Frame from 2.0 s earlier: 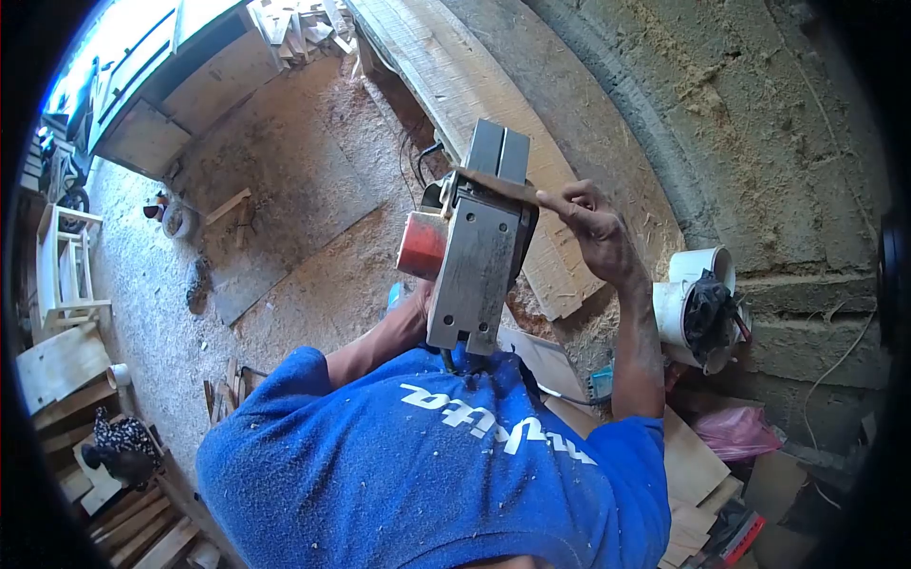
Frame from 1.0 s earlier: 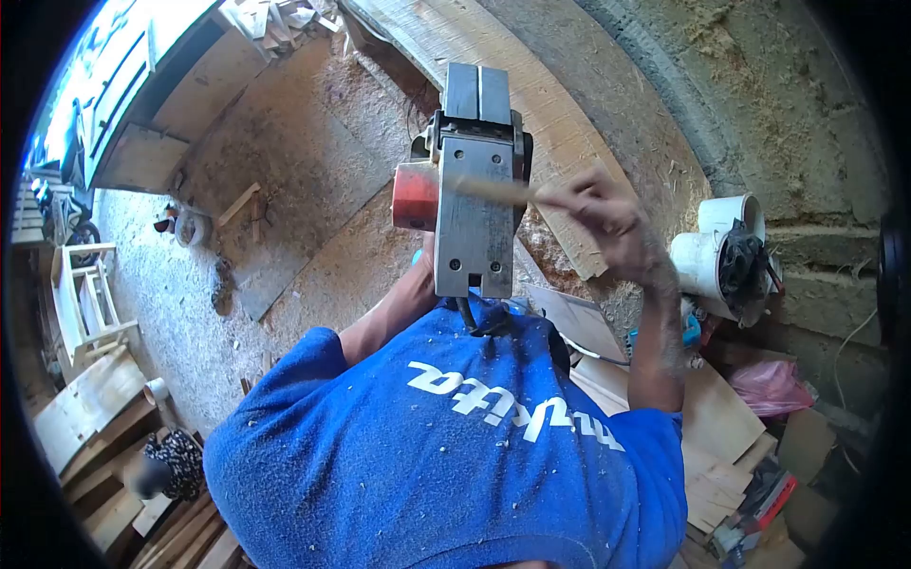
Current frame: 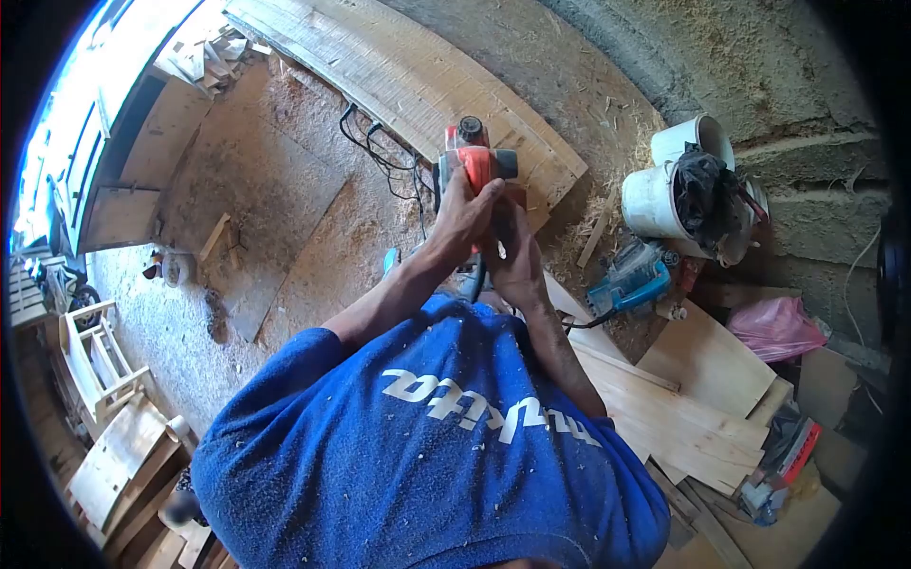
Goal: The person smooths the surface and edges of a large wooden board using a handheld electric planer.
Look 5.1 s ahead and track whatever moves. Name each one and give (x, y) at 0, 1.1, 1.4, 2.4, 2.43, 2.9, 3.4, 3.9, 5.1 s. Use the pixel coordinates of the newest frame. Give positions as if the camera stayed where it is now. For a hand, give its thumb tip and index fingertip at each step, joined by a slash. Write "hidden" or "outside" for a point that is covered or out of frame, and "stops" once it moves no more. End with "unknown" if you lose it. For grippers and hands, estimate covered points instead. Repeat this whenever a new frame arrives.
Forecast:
red electric planer: (477, 178) (549, 245) (554, 226) (380, 47) (376, 45) (511, 150) (505, 135) (383, 35) (371, 48)
black power cord: (477, 282) (477, 282) (477, 282) (433, 142) (425, 142) (447, 222) (445, 156) (420, 122) (412, 133)
left hand: (495, 181)/(489, 170) (561, 264)/(578, 249) (563, 243)/(581, 225) (459, 220)/(465, 222) (448, 219)/(452, 221) (385, 204)/(384, 200) (361, 98)/(355, 96) (352, 85)/(340, 79) (349, 92)/(342, 90)
right hand: (483, 228)/(496, 196) (552, 270)/(557, 251) (556, 250)/(561, 233) (371, 40)/(371, 34) (365, 36)/(366, 32) (521, 159)/(523, 144) (514, 144)/(517, 133) (376, 28)/(379, 21) (369, 44)/(376, 34)

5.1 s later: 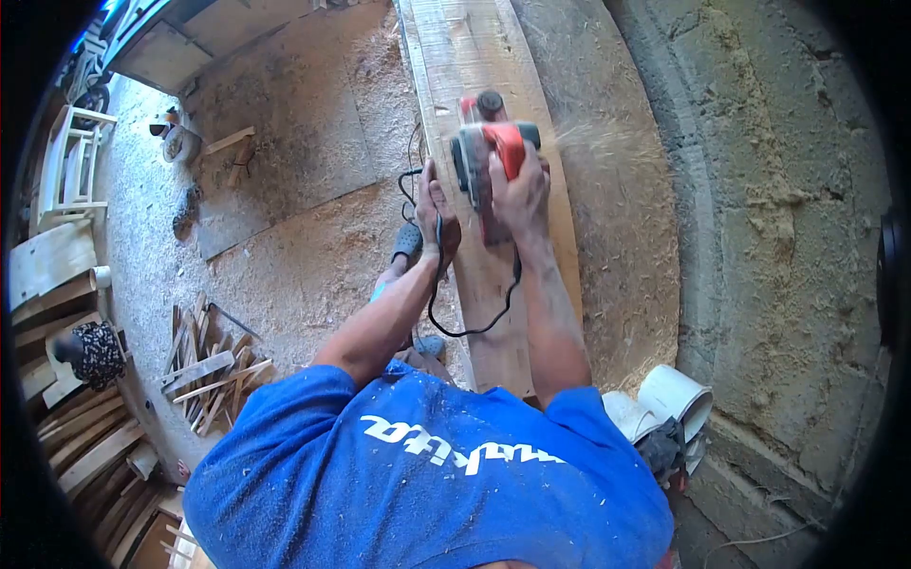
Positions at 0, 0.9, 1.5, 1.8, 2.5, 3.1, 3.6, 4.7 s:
red electric planer: (492, 156) (542, 365) (526, 142) (494, 53) (563, 384) (549, 120) (566, 212) (548, 133)
black power cord: (463, 334) (472, 304) (479, 322) (506, 262) (507, 319) (509, 303) (498, 336) (515, 310)
left hand: (433, 180)/(428, 160) (457, 177)/(448, 153) (463, 179)/(458, 153) (462, 176)/(458, 151) (495, 198)/(499, 177) (485, 189)/(488, 167) (487, 191)/(491, 174) (486, 192)/(489, 176)
right hand: (494, 155)/(510, 140) (538, 385)/(557, 372) (529, 137)/(546, 124) (495, 35)/(508, 28) (558, 402)/(573, 392) (554, 108)/(562, 98) (574, 210)/(583, 195) (552, 119)/(561, 110)

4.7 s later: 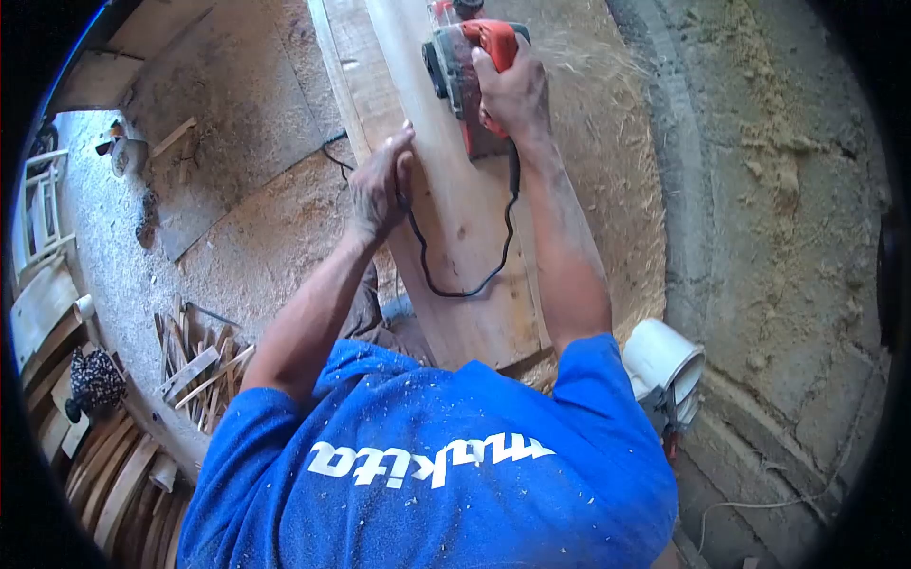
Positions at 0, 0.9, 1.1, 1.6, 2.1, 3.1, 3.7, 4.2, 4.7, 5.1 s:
red electric planer: (475, 68) (526, 361) (526, 375) (511, 205) (496, 389) outside (491, 330) (463, 165) outside (485, 189)
black power cord: (455, 294) (444, 347) (451, 348) (463, 373) (440, 355) (373, 251) (423, 288) (416, 335) (439, 237) (406, 336)
left hand: (406, 154)/(408, 133) (422, 246)/(424, 217) (427, 249)/(426, 220) (423, 249)/(422, 219) (414, 268)/(394, 233) (241, 249)/(240, 217) (392, 145)/(381, 118) (383, 144)/(374, 114) (381, 144)/(372, 113) (396, 146)/(387, 115)
right hand: (478, 51)/(492, 38) (528, 382)/(541, 368) (525, 400)/(534, 390) (520, 191)/(535, 171) (499, 412)/(512, 401) outside (486, 358)/(505, 340) (468, 172)/(485, 153) outside (490, 202)/(514, 176)

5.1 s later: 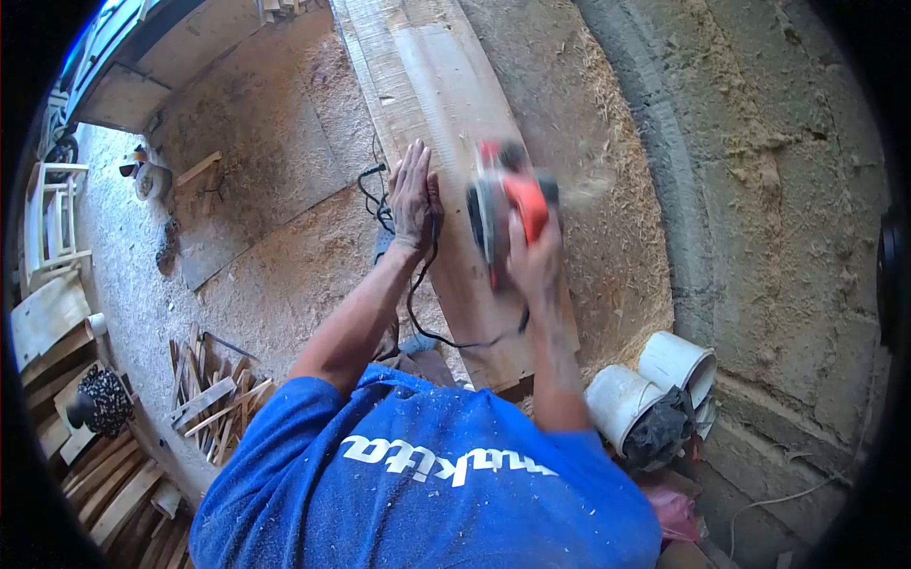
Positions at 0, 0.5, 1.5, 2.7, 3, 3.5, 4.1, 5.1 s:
red electric planer: (510, 206) (543, 261) (528, 169) (496, 73) (457, 8) (488, 205) (481, 412) (354, 73)
black power cord: (441, 340) (455, 322) (478, 325) (490, 285) (483, 232) (418, 381) (395, 417) (323, 208)
left hand: (433, 173)/(425, 147) (463, 184)/(458, 162) (456, 180)/(454, 160) (467, 189)/(467, 170) (464, 189)/(464, 170) (350, 266)/(356, 248) (337, 342)/(343, 325) (258, 311)/(263, 296)
right hand: (514, 216)/(532, 195) (546, 275)/(557, 258) (536, 165)/(545, 152) (500, 58)/(503, 51) outside (493, 195)/(503, 178) (482, 432)/(494, 416) (345, 38)/(359, 29)

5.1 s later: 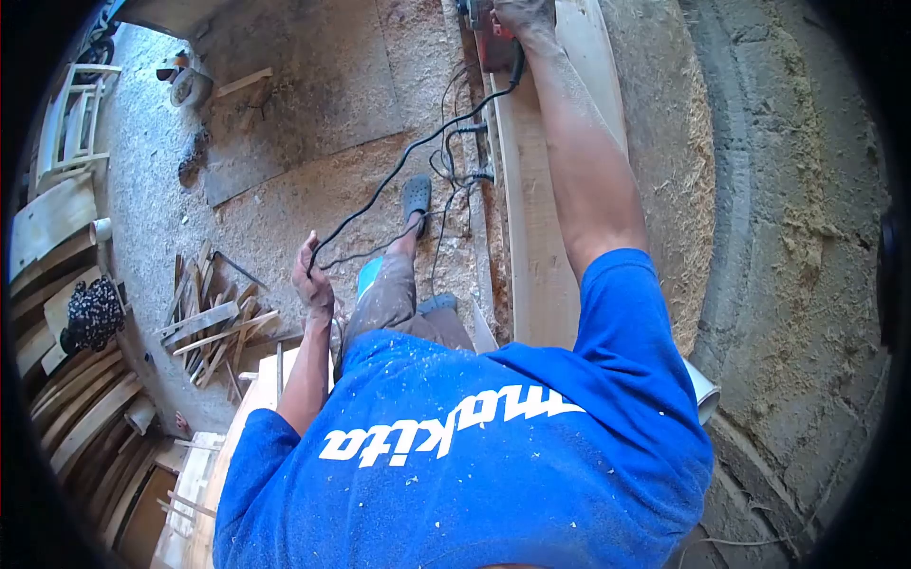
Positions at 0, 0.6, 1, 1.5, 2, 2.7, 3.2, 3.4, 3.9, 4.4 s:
red electric planer: (491, 26) (536, 392) (538, 295) (505, 42) outside (560, 207) outside outside (570, 116) (578, 26)
black power cord: (406, 154) (427, 353) (442, 307) (432, 170) (404, 77) (431, 198) (443, 69) (440, 16) (479, 87) (525, 60)
left hand: (307, 251)/(314, 234) (391, 286)/(397, 275) (361, 280)/(369, 266) (324, 213)/(335, 201) (298, 164)/(305, 153) (390, 144)/(398, 144) (344, 66)/(356, 64) (326, 45)/(340, 45) outside outside
right hand: outside (531, 416)/(551, 402) (540, 308)/(558, 288) (508, 35)/(529, 24) outside (554, 239)/(578, 225) outside outside (567, 129)/(589, 123) (579, 36)/(598, 33)

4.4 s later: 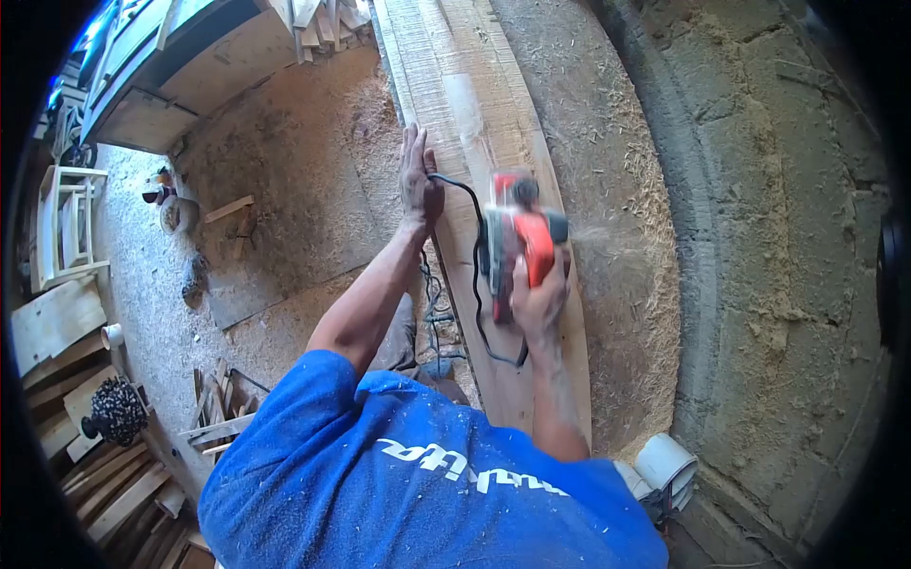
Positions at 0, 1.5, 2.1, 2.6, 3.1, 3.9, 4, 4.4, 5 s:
red electric planer: (521, 242) (477, 137) outside (460, 83) (513, 321) (432, 9) outside outside (524, 297)
black power cord: (477, 270) (436, 249) (454, 123) (427, 246) (442, 222) (467, 181) (466, 170) (464, 181) (463, 253)
left hand: (430, 150)/(423, 129) (407, 120)/(397, 104) (406, 118)/(398, 104) (341, 133)/(341, 122) unknown
right hand: (521, 260)/(542, 241) (479, 145)/(501, 127) outside (463, 78)/(483, 61) (510, 355)/(525, 341) outside outside outside (520, 329)/(542, 311)

